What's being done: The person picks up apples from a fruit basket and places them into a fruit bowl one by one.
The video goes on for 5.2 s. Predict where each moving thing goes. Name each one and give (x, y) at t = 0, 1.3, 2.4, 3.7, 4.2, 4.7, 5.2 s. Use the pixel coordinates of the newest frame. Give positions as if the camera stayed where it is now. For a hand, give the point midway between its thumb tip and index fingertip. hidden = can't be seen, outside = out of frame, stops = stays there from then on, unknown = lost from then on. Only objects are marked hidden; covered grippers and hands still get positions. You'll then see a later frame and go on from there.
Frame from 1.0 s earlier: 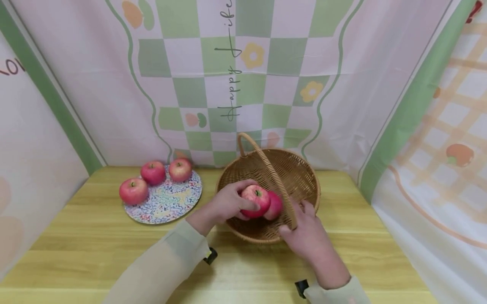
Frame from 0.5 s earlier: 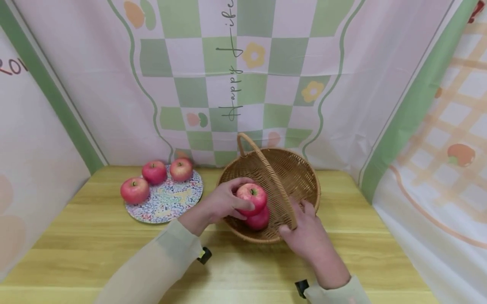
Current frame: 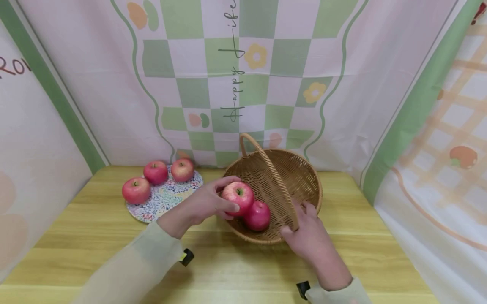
red apple: (237, 198) (163, 206) (160, 205) hidden (159, 205) stops
left hand: (251, 195) (175, 200) (171, 195) (201, 196) (248, 209) (271, 213) (275, 216)

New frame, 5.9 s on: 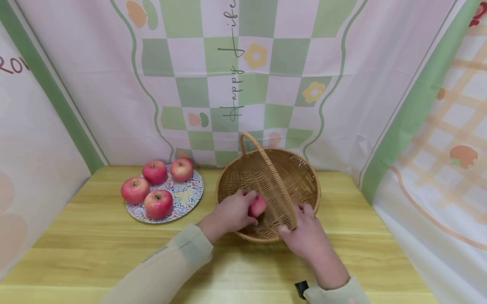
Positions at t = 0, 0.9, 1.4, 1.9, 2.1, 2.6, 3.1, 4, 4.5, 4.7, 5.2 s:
red apple: (255, 206) (252, 205) (250, 205) (253, 210) (254, 207) (256, 205) (247, 199) (195, 184) stops
left hand: (268, 208) (270, 205) (268, 206) (271, 210) (271, 208) (273, 204) (263, 198) (212, 180) (210, 178) (210, 178) (206, 177)

